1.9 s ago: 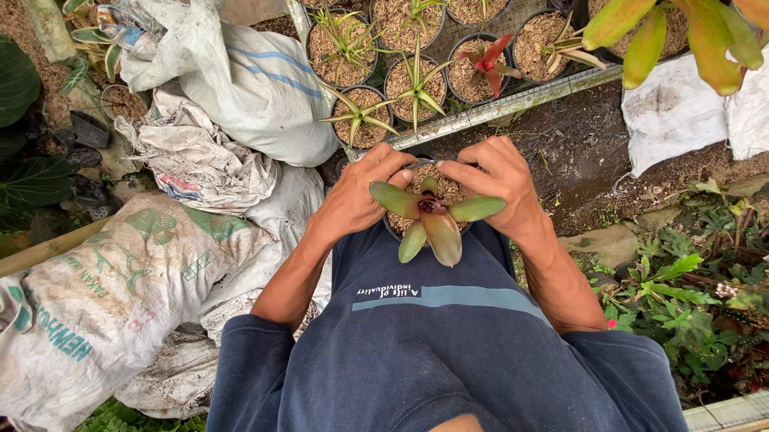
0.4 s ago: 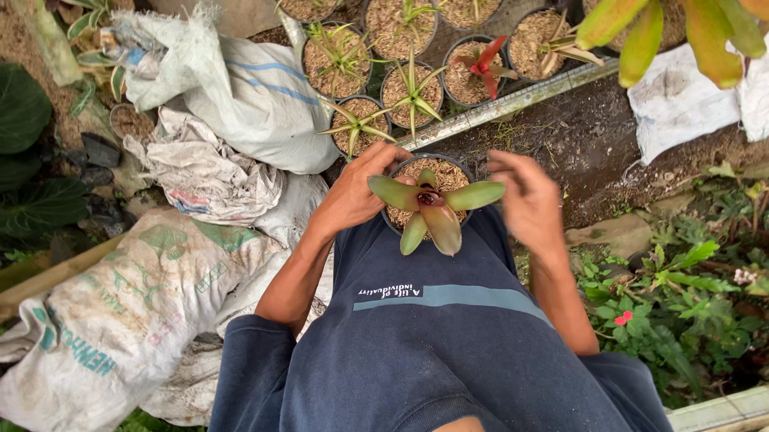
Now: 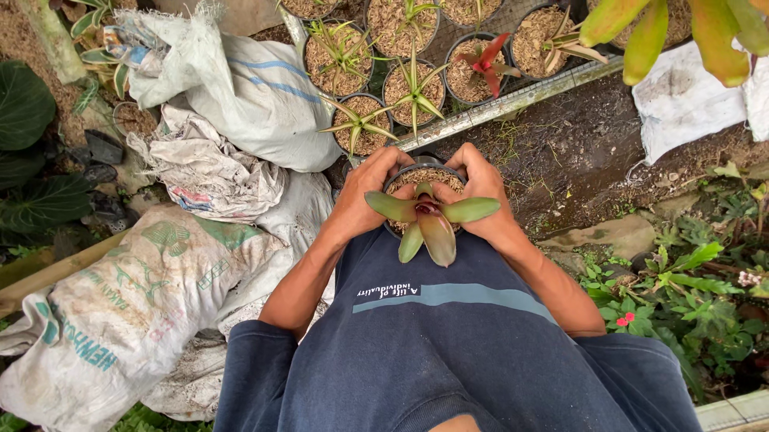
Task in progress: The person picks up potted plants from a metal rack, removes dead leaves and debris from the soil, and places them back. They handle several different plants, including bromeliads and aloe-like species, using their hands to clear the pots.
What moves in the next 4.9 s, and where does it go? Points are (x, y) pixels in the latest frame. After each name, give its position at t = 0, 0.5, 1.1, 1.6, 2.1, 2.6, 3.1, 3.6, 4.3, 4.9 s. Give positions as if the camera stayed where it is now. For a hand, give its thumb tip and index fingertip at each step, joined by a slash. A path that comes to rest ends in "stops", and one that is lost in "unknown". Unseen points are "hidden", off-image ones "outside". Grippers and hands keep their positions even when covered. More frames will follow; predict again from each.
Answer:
small green and maroon bromeliad in a black pot: (427, 205) (425, 196) (425, 175) (429, 176) (438, 185) (440, 178) (427, 173) (400, 167) (346, 179) (366, 179)
left hand: (415, 191)/(410, 165) (413, 214)/(405, 159) (426, 199)/(389, 153) (404, 188)/(397, 148) (411, 186)/(411, 145) (420, 168)/(412, 137) (413, 149)/(395, 146) (378, 172)/(372, 157) (321, 182)/(329, 166) (337, 184)/(341, 161)
right hand: (434, 187)/(452, 170) (444, 203)/(443, 174) (443, 198)/(448, 144) (457, 184)/(457, 150) (433, 167)/(454, 147) (436, 161)/(460, 141) (438, 145)/(445, 135) (425, 165)/(420, 126) (416, 168)/(435, 137) (457, 177)/(453, 173)

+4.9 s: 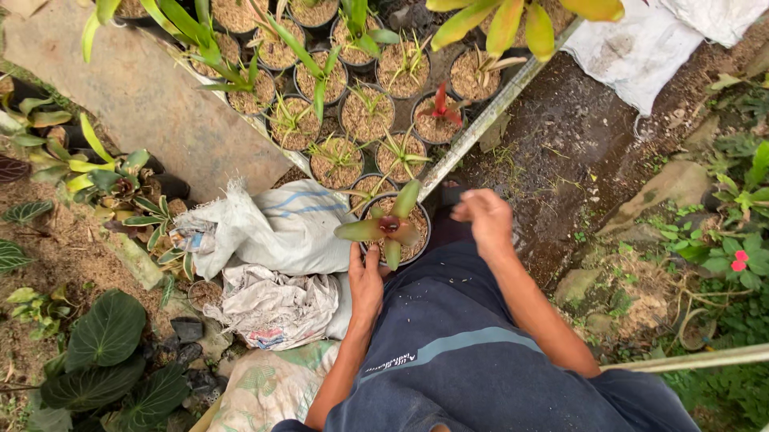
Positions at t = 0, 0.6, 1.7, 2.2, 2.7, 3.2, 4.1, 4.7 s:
small green and maroon bromeliad in a black pot: (392, 226) (407, 124) outside outside stops
large yellow-green bromeliad with orange leaves in a black pot: (511, 12) outside outside outside outside outside outside outside
dry tan dead leaf: hidden hidden outside outside outside (558, 11) hidden hidden
left hand: (373, 245)/(368, 228) (393, 167)/(371, 156) outside (458, 8)/(458, 37) (494, 20)/outside (521, 31)/(527, 31) (644, 67)/(651, 57) outside
right hand: (467, 195)/(462, 195) outside/(547, 10) outside/(750, 140) (752, 211)/(714, 211) (706, 235)/(687, 228) (710, 243)/(681, 245) (715, 159)/(716, 151) (739, 89)/(742, 73)

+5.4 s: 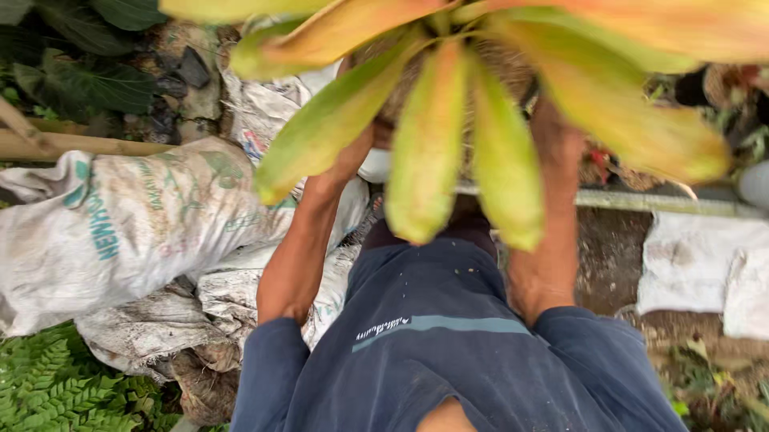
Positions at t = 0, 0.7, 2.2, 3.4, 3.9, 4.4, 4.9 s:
large yellow-green bromeliad with orange leaves in a black pot: (451, 48) (216, 160) outside outside outside outside outside
left hand: (372, 103)/(379, 86) (209, 207)/(211, 202) outside outside outside outside outside
right hand: (625, 82)/(631, 47) (500, 68)/(490, 71) outside outside outside outside outside

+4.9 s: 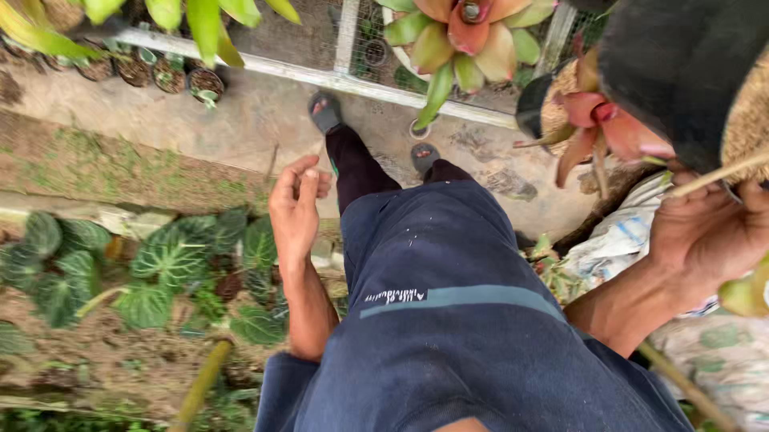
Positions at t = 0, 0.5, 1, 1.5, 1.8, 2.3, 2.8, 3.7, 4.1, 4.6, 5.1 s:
large yellow-green bromeliad with orange leaves in a black pot: (715, 84) (645, 152) (682, 100) (696, 72) (710, 54) (742, 7) outside outside outside outside outside
left hand: (310, 172)/(314, 161) outside outside outside outside outside outside outside outside outside outside
right hand: (748, 191)/(738, 173) (591, 229)/(618, 192) (640, 158)/(652, 130) (654, 103)/(659, 76) (669, 51)/(669, 52) (698, 5)/(689, 4) outside outside outside outside outside

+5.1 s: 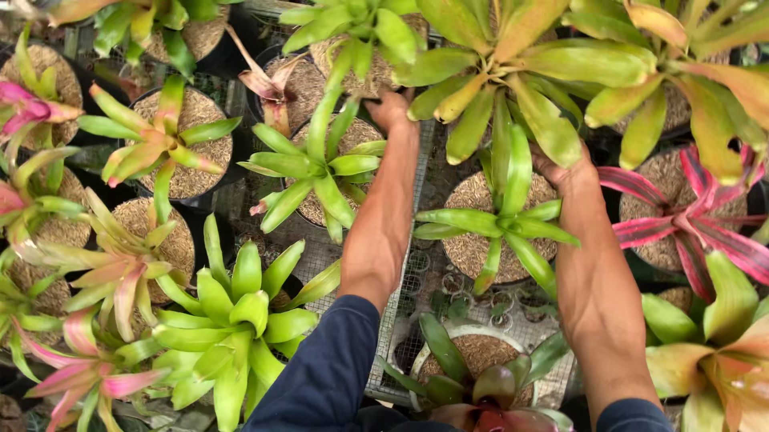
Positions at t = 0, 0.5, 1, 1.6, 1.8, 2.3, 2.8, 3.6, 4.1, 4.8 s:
large olive-yellow bromeliad in a pot: (495, 70) (494, 73) (496, 76) (476, 47) (480, 47) (498, 63) (491, 66) stops
green narrow-leaved bromeliad in a black pot: (363, 34) (365, 39) (352, 31) (352, 39) (350, 39) (355, 57) stops
left hand: (382, 85)/(361, 96) (368, 88)/(355, 94) (359, 72)/(343, 77) (357, 74)/(349, 82) (357, 71)/(355, 77) (451, 87)/(457, 86) (441, 202)/(444, 199) (379, 392)/(379, 387) (394, 426)/(397, 416) (430, 395)/(427, 377)
right hand: (547, 113)/(530, 108) (527, 98)/(513, 80) (531, 84)/(518, 71) (504, 59)/(491, 49) (517, 59)/(503, 49) (539, 77)/(524, 68) (565, 183)/(578, 161) outside outside outside

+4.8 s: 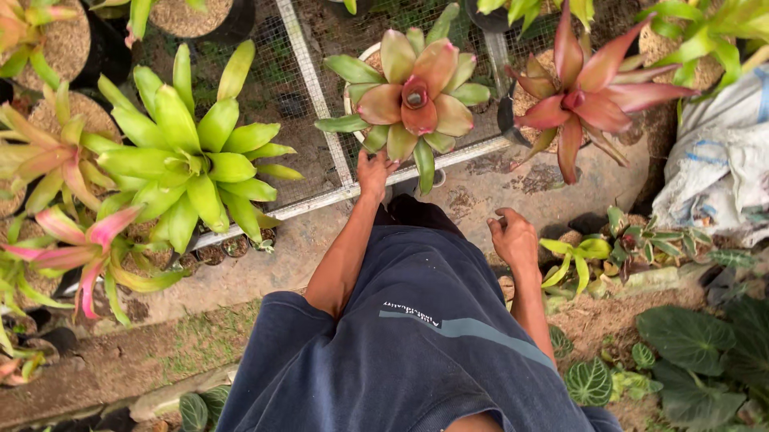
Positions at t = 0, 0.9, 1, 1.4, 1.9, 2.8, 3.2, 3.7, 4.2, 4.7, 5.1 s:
left hand: (385, 143)/(379, 137) (359, 148)/(357, 141) (360, 157)/(359, 154) (251, 222)/(250, 213) (208, 179)/(213, 170) (260, 162)/(267, 152) (268, 167)/(275, 157) (253, 223)/(260, 211) (314, 255)/(313, 265) (442, 27)/(439, 16) (490, 10)/(479, 9)
right hand: (491, 219)/(498, 210) (445, 253)/(452, 243) (443, 252)/(451, 241) (431, 242)/(438, 230) (424, 247)/(433, 235) (406, 196)/(416, 187) (407, 159)/(417, 149) (395, 167)/(397, 159) (401, 188)/(404, 168) (540, 158)/(545, 148) (542, 144)/(538, 138)

